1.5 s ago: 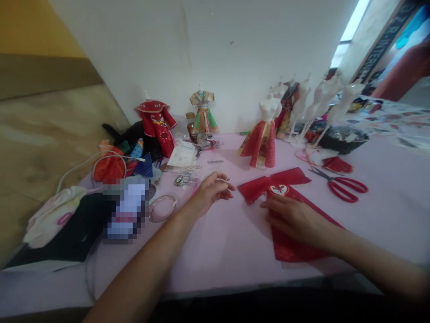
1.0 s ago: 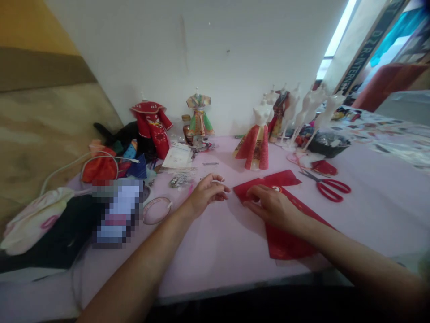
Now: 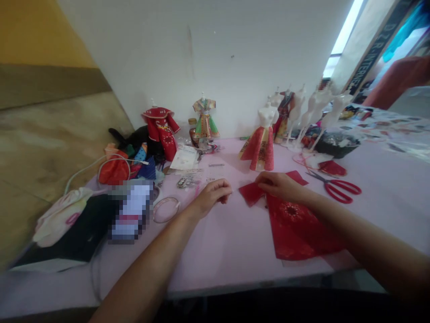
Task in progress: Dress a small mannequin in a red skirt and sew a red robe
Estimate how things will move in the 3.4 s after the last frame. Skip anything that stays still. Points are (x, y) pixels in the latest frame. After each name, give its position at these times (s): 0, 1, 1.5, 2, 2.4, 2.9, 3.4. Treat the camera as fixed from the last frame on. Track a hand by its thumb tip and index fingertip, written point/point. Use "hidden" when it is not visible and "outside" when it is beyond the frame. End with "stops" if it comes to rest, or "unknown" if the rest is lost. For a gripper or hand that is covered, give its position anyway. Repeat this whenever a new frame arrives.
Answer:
string of small white pearl beads: (215, 181) (240, 202) (245, 197) (245, 197) (274, 190) (284, 194) (265, 192)
small red embroidered robe: (292, 214) (292, 212) (292, 211) (293, 212) (317, 213) (304, 213) (304, 213)
left hand: (233, 191)/(229, 194) (245, 191)/(243, 197) (247, 186)/(248, 191) (250, 187)/(248, 190) (260, 179)/(262, 184) (277, 170)/(283, 181) (261, 172)/(270, 182)
right hand: (261, 185)/(259, 186) (266, 183)/(264, 187) (268, 182)/(266, 186) (275, 174)/(271, 178) (317, 168)/(308, 175) (297, 214)/(287, 204) (285, 218)/(275, 207)

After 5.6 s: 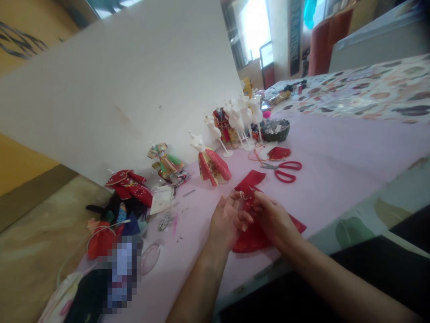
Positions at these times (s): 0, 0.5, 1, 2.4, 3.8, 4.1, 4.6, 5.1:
string of small white pearl beads: (241, 198) (241, 201) (242, 207) (245, 195) stops
left hand: (227, 193)/(241, 195) (235, 205)/(233, 207) (232, 212)/(226, 215) (241, 195)/(234, 201) (236, 198)/(231, 204) (237, 197)/(232, 204) stops
right hand: (257, 193)/(253, 205) (257, 189)/(258, 192) (258, 190)/(260, 192) (254, 190)/(254, 193) (251, 195)/(250, 195) stops

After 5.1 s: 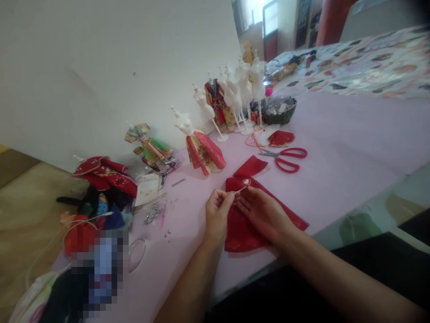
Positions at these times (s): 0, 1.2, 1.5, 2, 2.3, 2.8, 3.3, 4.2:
right hand: (247, 190)/(247, 189) (246, 185)/(247, 190) (248, 185)/(247, 188) (248, 185)/(248, 189) (246, 186)/(246, 190) (251, 182)/(248, 188) (244, 186)/(244, 189) (248, 185)/(249, 188)

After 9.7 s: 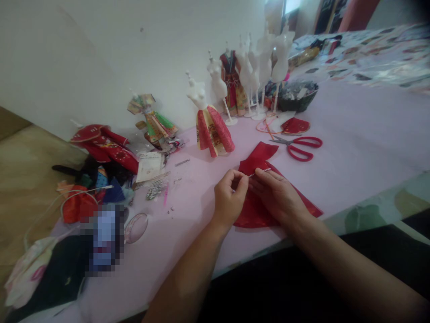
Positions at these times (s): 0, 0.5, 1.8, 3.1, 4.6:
left hand: (247, 177)/(247, 182) (246, 177)/(246, 182) (245, 176)/(245, 181) (245, 175)/(244, 180) (241, 173)/(240, 178)

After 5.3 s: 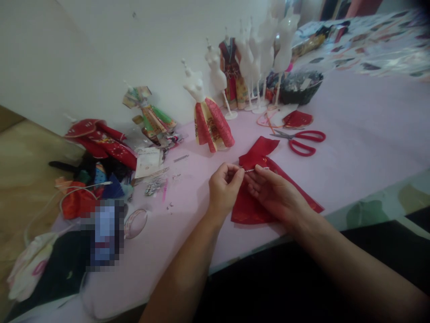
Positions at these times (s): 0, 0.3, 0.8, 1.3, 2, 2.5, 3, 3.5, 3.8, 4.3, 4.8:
left hand: (243, 169)/(241, 173) (236, 165)/(240, 174) (243, 165)/(248, 177) (245, 167)/(243, 178) (240, 172)/(241, 177) (247, 171)/(241, 178) (251, 171)/(244, 178) (248, 172)/(240, 178) (248, 171)/(244, 177) (252, 177)/(247, 174) (238, 181)/(241, 182)
right hand: (255, 166)/(257, 168) (255, 167)/(256, 167) (254, 166)/(253, 173) (253, 168)/(254, 173) (255, 168)/(255, 173) (258, 165)/(258, 171) (259, 165)/(256, 172) (262, 163)/(263, 169) (265, 162)/(266, 166) (260, 166)/(261, 172) (258, 168)/(255, 174)

